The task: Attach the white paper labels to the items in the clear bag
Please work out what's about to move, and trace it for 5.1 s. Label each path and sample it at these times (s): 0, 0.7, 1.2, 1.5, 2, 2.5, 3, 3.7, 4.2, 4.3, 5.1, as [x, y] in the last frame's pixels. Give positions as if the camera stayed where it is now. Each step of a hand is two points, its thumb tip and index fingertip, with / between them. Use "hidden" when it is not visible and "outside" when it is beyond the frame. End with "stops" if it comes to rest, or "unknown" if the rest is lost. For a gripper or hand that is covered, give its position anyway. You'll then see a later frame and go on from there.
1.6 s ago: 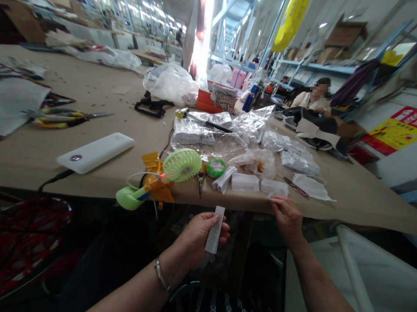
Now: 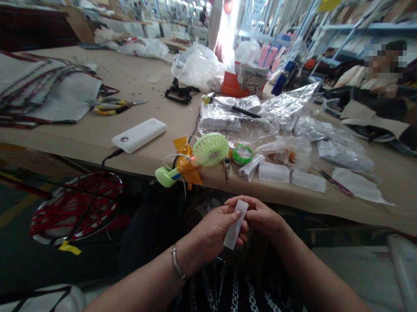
white paper label: [236, 224] [231, 219] [227, 218] [226, 206] [224, 197] [225, 196] [226, 197] hidden hidden hidden hidden
white paper label: hidden hidden hidden hidden hidden hidden hidden hidden [252, 168] [251, 171] [237, 212]
left hand: [244, 209]/[248, 218] [243, 210]/[242, 215] [236, 204]/[238, 211] [233, 203]/[235, 212] [224, 190]/[228, 195] [223, 187]/[227, 192] [223, 187]/[228, 193] [215, 203]/[219, 202] [224, 208]/[228, 210] [226, 208]/[230, 210] [245, 200]/[246, 202]
right hand: [243, 216]/[230, 205] [239, 209]/[234, 195] [237, 200]/[237, 202] [232, 198]/[232, 202] [230, 189]/[229, 192] [230, 186]/[229, 189] [230, 187]/[230, 189] [243, 161]/[241, 155] [252, 187]/[247, 179] [253, 185]/[248, 182] [267, 188]/[264, 178]

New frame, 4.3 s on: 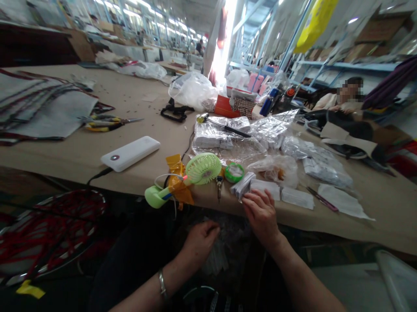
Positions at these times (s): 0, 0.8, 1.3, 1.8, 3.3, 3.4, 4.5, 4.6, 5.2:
white paper label: [244, 190] [231, 234] [233, 236] [232, 235] [234, 239] [231, 234] [232, 244] [232, 245] [228, 241]
white paper label: hidden [265, 190] [242, 222] [230, 245] hidden hidden hidden hidden hidden
white paper label: hidden hidden hidden hidden [264, 216] [230, 240] hidden hidden hidden
left hand: [219, 230]/[223, 232] [238, 221]/[239, 223] [241, 221]/[244, 224] [244, 227]/[245, 227] [239, 225]/[244, 230] [242, 226]/[243, 227] [241, 228]/[244, 241] [243, 232]/[245, 243] [237, 229]/[239, 236]
right hand: [246, 205]/[241, 201] [259, 207]/[256, 197] [250, 231]/[244, 233] [239, 246]/[235, 253] [269, 222]/[263, 221] [240, 237]/[232, 238] [241, 235]/[228, 222] [239, 236]/[230, 226] [236, 228]/[231, 212]

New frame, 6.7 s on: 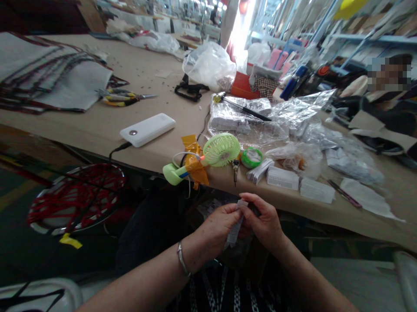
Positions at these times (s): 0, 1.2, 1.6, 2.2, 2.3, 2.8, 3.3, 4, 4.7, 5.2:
white paper label: [236, 223] [233, 208] [232, 200] [232, 198] [233, 198] [235, 202] hidden hidden hidden hidden
white paper label: hidden hidden hidden hidden hidden hidden [260, 174] [248, 207] [246, 214] [248, 214]
white paper label: hidden hidden hidden hidden hidden hidden hidden hidden [256, 205] [244, 224]
left hand: [249, 211]/[251, 217] [240, 202]/[241, 210] [233, 193]/[237, 197] [232, 189]/[236, 195] [232, 188]/[236, 195] [233, 194]/[237, 201] [230, 205]/[234, 208] [257, 197]/[258, 200] [258, 203]/[260, 205] [259, 209]/[260, 209]
right hand: [244, 208]/[240, 198] [239, 197]/[239, 200] [238, 192]/[237, 194] [239, 189]/[237, 191] [239, 188]/[237, 191] [242, 195]/[241, 191] [258, 189]/[256, 184] [266, 206]/[263, 194] [265, 217]/[258, 218] [253, 227]/[246, 230]

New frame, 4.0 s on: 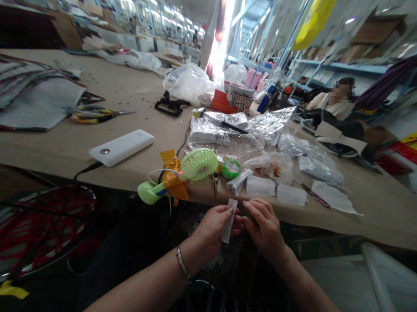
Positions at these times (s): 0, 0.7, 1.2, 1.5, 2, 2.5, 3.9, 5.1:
white paper label: [229, 220] [227, 228] [229, 227] [228, 230] [230, 232] [226, 237] [230, 241] [218, 236]
white paper label: hidden [236, 218] [225, 239] hidden hidden hidden hidden hidden
white paper label: hidden hidden hidden hidden [286, 199] [234, 220] hidden hidden
left hand: [237, 209]/[238, 212] [238, 215]/[241, 217] [239, 221]/[240, 221] [237, 218]/[239, 219] [238, 219]/[239, 223] [240, 222]/[241, 221] [238, 225]/[243, 229] [225, 218]/[230, 229]
right hand: [245, 217]/[242, 206] [245, 229]/[238, 231] [233, 242]/[227, 246] [246, 234]/[239, 225] [284, 212]/[281, 202] [238, 234]/[231, 234] [237, 231]/[228, 220] [230, 218]/[228, 217]

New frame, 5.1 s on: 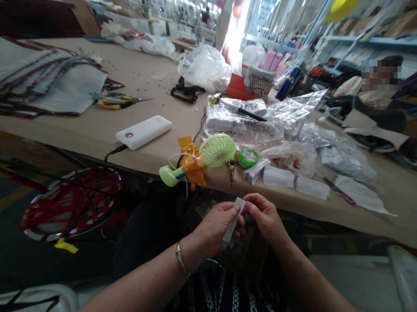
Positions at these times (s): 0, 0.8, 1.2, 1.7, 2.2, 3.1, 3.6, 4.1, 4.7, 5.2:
white paper label: [234, 220] [230, 201] [231, 199] [231, 197] [230, 202] hidden hidden hidden hidden hidden
white paper label: hidden hidden hidden hidden hidden [247, 202] [238, 218] [246, 224] [238, 222] [241, 223]
white paper label: hidden hidden hidden hidden hidden hidden [278, 176] [250, 212] hidden hidden
left hand: [242, 204]/[246, 215] [232, 195]/[236, 198] [230, 189]/[234, 195] [229, 188]/[232, 195] [228, 194]/[231, 202] [245, 196]/[250, 201] [245, 203]/[247, 204] [253, 208]/[256, 208] [248, 207]/[251, 209] [248, 208]/[251, 211]
right hand: [246, 204]/[244, 203] [235, 192]/[234, 196] [235, 190]/[233, 193] [235, 188]/[233, 192] [238, 195]/[237, 195] [253, 214]/[247, 214] [271, 193]/[269, 183] [256, 221]/[250, 222] [273, 212]/[275, 195] [307, 202]/[302, 199]

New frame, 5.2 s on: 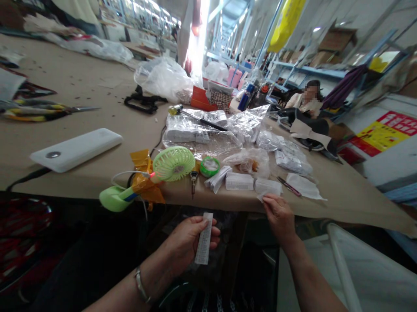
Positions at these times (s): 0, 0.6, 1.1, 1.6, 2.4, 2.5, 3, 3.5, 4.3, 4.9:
white paper label: [204, 238] [202, 236] [198, 237] [200, 249] [195, 245] [195, 245] [192, 244] [190, 221] [191, 213] [191, 216]
white paper label: [265, 192] [199, 239] [195, 247] hidden hidden hidden hidden hidden hidden hidden
left hand: [211, 220]/[214, 222] [211, 224]/[214, 223] [205, 217]/[208, 224] [210, 227]/[215, 232] [205, 229]/[209, 235] [206, 230]/[209, 236] [201, 225]/[206, 230] [195, 218]/[198, 221] [190, 204]/[195, 210] [190, 206]/[194, 214]
right hand: [265, 203]/[262, 200] [206, 243]/[200, 245] [202, 246]/[196, 250] [209, 222]/[210, 224] [204, 226]/[198, 216] [204, 227]/[198, 218] [202, 220]/[203, 223] [195, 211]/[197, 214] [196, 202]/[195, 206] [195, 206]/[195, 208]

